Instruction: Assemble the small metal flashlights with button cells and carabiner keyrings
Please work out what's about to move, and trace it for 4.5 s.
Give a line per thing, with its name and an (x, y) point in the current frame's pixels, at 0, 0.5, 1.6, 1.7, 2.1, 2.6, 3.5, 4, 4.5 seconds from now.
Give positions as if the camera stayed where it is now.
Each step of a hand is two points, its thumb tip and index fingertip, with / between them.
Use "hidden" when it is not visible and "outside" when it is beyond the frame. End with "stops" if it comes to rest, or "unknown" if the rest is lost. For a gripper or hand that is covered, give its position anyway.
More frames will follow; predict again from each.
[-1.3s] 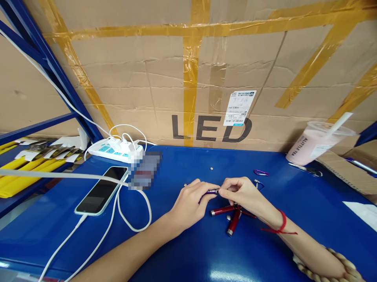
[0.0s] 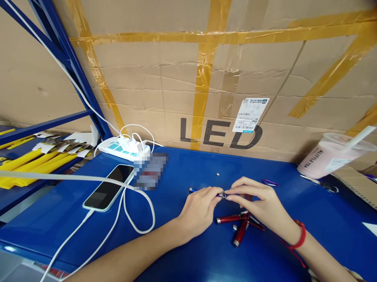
purple metal mini flashlight: (219, 195) (218, 196) (218, 197) (219, 197) (218, 197) (221, 201) (214, 192) (218, 201) (217, 203)
left hand: (215, 196)/(224, 197) (218, 197)/(222, 200) (218, 197)/(225, 191) (219, 197)/(226, 194) (217, 197)/(223, 199) (219, 199)/(222, 205) (214, 193)/(221, 194) (220, 201)/(224, 205) (216, 202)/(216, 208)
right hand: (228, 195)/(224, 195) (230, 195)/(226, 198) (223, 196)/(224, 199) (223, 197)/(225, 199) (222, 196)/(225, 199) (223, 201)/(226, 204) (229, 195)/(224, 190) (232, 199)/(226, 203) (222, 202)/(225, 205)

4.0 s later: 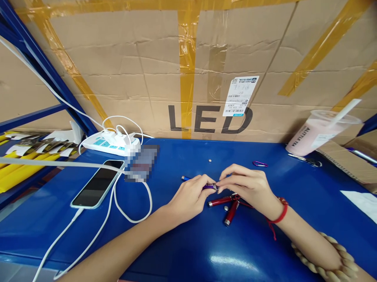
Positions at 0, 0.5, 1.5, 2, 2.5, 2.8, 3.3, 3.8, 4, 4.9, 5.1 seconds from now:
purple metal mini flashlight: (209, 186) (208, 188) (210, 184) (216, 187) (214, 189) (213, 184) (205, 178) (209, 182) (209, 185) (210, 186) (212, 187)
left hand: (210, 186)/(215, 190) (207, 188)/(207, 193) (210, 183)/(215, 185) (214, 186)/(221, 188) (213, 188)/(220, 189) (210, 183)/(219, 181) (205, 178)/(213, 179) (207, 183)/(214, 186) (208, 184)/(215, 185) (211, 187)/(216, 186) (211, 187)/(217, 187)
right hand: (221, 183)/(216, 187) (212, 187)/(216, 190) (212, 183)/(216, 183) (219, 185)/(223, 185) (216, 187)/(222, 189) (212, 181)/(229, 192) (213, 179)/(215, 177) (216, 180)/(216, 184) (214, 180)/(216, 185) (215, 187)/(218, 189) (216, 188)/(219, 190)

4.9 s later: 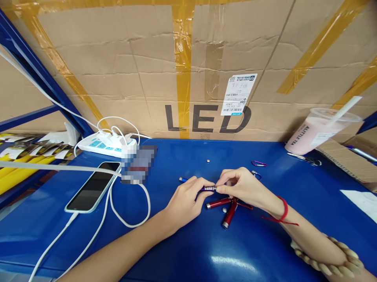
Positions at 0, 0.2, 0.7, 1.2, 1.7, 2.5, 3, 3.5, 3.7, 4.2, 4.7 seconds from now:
purple metal mini flashlight: (208, 189) (209, 189) (207, 190) (208, 186) (204, 179) (208, 192) (206, 195) (208, 190) (207, 186) (201, 178) (206, 183)
left hand: (208, 189)/(214, 189) (209, 189)/(215, 189) (207, 188)/(214, 187) (207, 185)/(213, 185) (203, 180)/(210, 178) (208, 192)/(213, 194) (206, 194)/(207, 199) (210, 190)/(216, 188) (206, 186)/(211, 185) (200, 179)/(206, 181) (206, 184)/(211, 187)
right hand: (213, 190)/(216, 191) (214, 191)/(217, 192) (212, 187)/(215, 192) (211, 185)/(220, 196) (211, 181)/(212, 177) (210, 190)/(215, 192) (210, 198)/(213, 197) (211, 194)/(218, 196) (208, 186)/(213, 191) (210, 184)/(206, 177) (216, 184)/(213, 182)

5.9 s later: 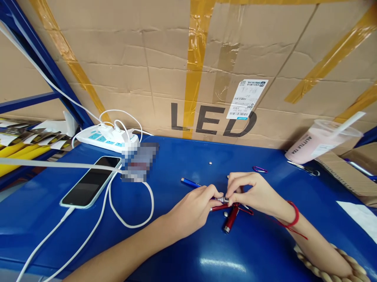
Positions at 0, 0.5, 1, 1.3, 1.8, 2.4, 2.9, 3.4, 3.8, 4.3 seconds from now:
purple metal mini flashlight: (219, 199) (215, 195) (205, 187) (203, 182) (211, 191) (210, 193) (209, 191) (207, 183) (210, 186) (210, 189)
left hand: (214, 199)/(218, 205) (213, 193)/(214, 202) (210, 186)/(217, 185) (205, 182)/(212, 181) (210, 191)/(218, 194) (210, 193)/(209, 200) (211, 192)/(219, 187) (206, 183)/(212, 185) (206, 186)/(212, 189) (211, 191)/(217, 191)
right hand: (221, 199)/(226, 201) (217, 195)/(225, 201) (218, 185)/(218, 185) (219, 190)/(212, 181) (221, 192)/(219, 193) (215, 190)/(217, 194) (216, 190)/(220, 199) (215, 187)/(214, 182) (216, 188)/(213, 186) (216, 190)/(218, 192)

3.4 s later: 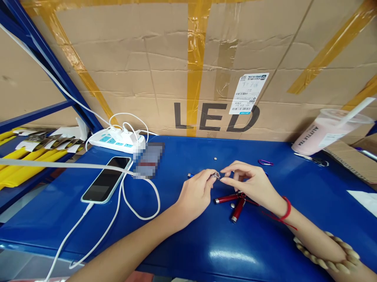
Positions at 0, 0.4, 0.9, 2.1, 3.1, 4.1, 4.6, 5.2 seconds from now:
purple metal mini flashlight: (213, 176) (216, 179) (217, 182) (214, 177) (215, 188) (214, 186) (214, 180) (218, 181)
left hand: (212, 176)/(218, 178) (212, 179)/(219, 183) (218, 184)/(224, 184) (212, 178)/(219, 180) (214, 189)/(217, 191) (214, 186)/(218, 186) (216, 182)/(220, 181) (216, 182)/(223, 183)
right hand: (221, 179)/(220, 175) (222, 180)/(219, 179) (223, 182)/(225, 184) (217, 181)/(219, 178) (216, 185)/(219, 189) (218, 184)/(222, 190) (220, 179)/(223, 184) (226, 182)/(221, 180)

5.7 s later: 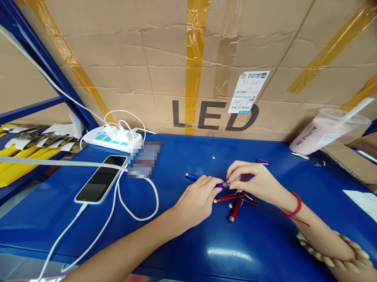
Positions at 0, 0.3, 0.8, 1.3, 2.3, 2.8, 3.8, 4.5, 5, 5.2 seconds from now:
purple metal mini flashlight: (220, 186) (222, 191) (221, 187) (222, 186) (211, 177) (214, 181) (215, 184) stops
left hand: (217, 187)/(224, 188) (218, 190)/(226, 194) (213, 185)/(225, 184) (212, 184)/(228, 178) (211, 178)/(219, 177) (212, 181)/(219, 184) (213, 184)/(219, 184) (218, 185)/(223, 181) (215, 186)/(221, 189) (215, 185)/(220, 188)
right hand: (224, 185)/(228, 187) (224, 189)/(228, 193) (220, 188)/(226, 193) (222, 189)/(228, 192) (221, 180)/(217, 174) (224, 180)/(220, 181) (218, 182)/(222, 188) (221, 181)/(224, 185) (218, 188)/(224, 189) (218, 185)/(223, 189)

